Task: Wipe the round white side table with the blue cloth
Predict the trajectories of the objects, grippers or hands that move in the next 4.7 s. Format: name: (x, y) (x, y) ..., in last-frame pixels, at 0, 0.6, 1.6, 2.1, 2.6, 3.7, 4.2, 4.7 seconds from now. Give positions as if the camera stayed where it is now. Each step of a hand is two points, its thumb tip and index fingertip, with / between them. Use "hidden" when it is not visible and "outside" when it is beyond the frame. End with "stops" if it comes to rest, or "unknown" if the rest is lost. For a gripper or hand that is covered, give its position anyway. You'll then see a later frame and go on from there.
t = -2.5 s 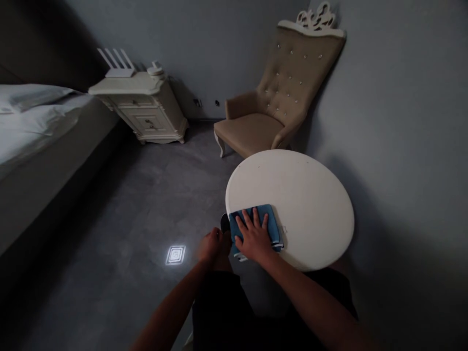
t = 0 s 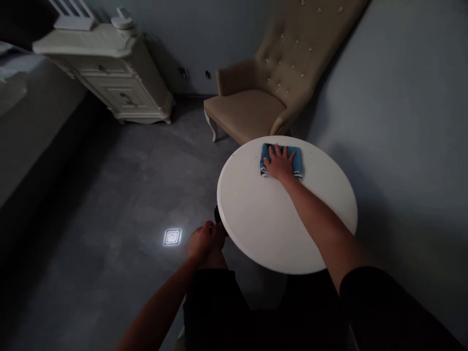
folded blue cloth: (282, 160) (299, 254) (301, 158) (311, 262) (309, 180) (328, 264) (324, 193) (323, 155)
left hand: (214, 226)/(214, 228) (218, 230)/(217, 234) (215, 225)/(215, 227) (223, 229)/(222, 231) (219, 225)/(218, 229) (223, 227)/(221, 230) (224, 227)/(220, 229) (220, 224)/(216, 227)
right hand: (266, 157)/(270, 147) (275, 252)/(273, 230) (285, 152)/(289, 143) (286, 259)/(288, 233) (292, 174)/(297, 162) (305, 257)/(305, 233) (306, 188)/(309, 174) (308, 147)/(314, 139)

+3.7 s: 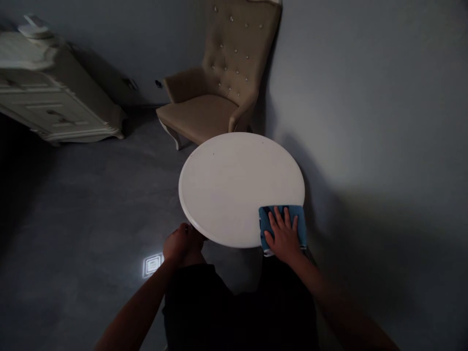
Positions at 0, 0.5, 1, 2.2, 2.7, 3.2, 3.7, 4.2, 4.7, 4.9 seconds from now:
folded blue cloth: (283, 229) (275, 174) (272, 145) (279, 156) (287, 157) (295, 221) (298, 177) (281, 150) (301, 197) (294, 216)
right hand: (265, 230)/(264, 210) (260, 173)/(261, 161) (257, 139)/(262, 133) (265, 153)/(270, 144) (273, 154)/(277, 146) (281, 220)/(284, 200) (286, 174)/(288, 163) (280, 145)/(285, 142) (299, 199)/(307, 185) (287, 220)/(292, 203)

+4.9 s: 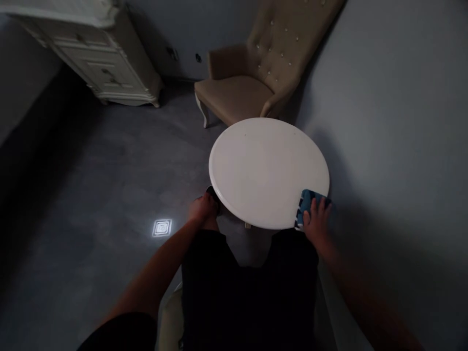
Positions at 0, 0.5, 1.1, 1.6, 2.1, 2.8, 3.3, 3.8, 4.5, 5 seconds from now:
folded blue cloth: (312, 210) (257, 208) (228, 140) (286, 128) (316, 154) (224, 142) (316, 158) (258, 154) (301, 175) (290, 196)
right hand: (303, 212)/(312, 197) (237, 226)/(232, 207) (208, 139)/(210, 136) (274, 118)/(278, 117) (317, 145)/(321, 151) (203, 141)/(208, 131) (301, 149)/(307, 143) (239, 152)/(246, 141) (283, 170)/(289, 160) (271, 190)/(278, 178)

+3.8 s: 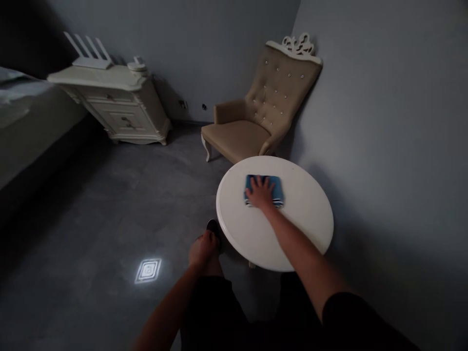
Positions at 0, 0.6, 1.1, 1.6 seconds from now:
folded blue cloth: (265, 190) (308, 209) (300, 232) (263, 241)
left hand: (214, 235)/(213, 239) (215, 235)/(215, 240) (219, 236)/(219, 240) (230, 256)/(229, 252)
right hand: (247, 189)/(253, 178) (290, 205)/(294, 195) (281, 226)/(286, 213) (244, 248)/(246, 226)

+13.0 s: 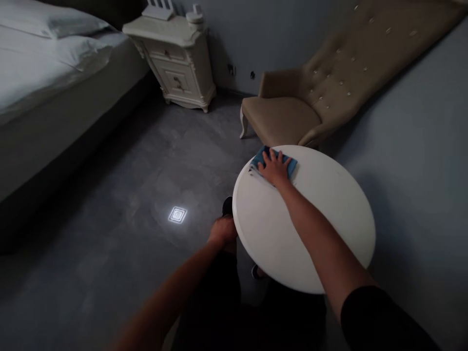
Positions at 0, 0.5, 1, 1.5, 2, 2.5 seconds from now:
folded blue cloth: (273, 167) (268, 266) (295, 160) (295, 172) (293, 278) (311, 173)
right hand: (259, 162)/(264, 152) (247, 273)/(246, 245) (282, 154)/(287, 145) (281, 167)/(286, 158) (270, 277)/(269, 249) (297, 166)/(303, 157)

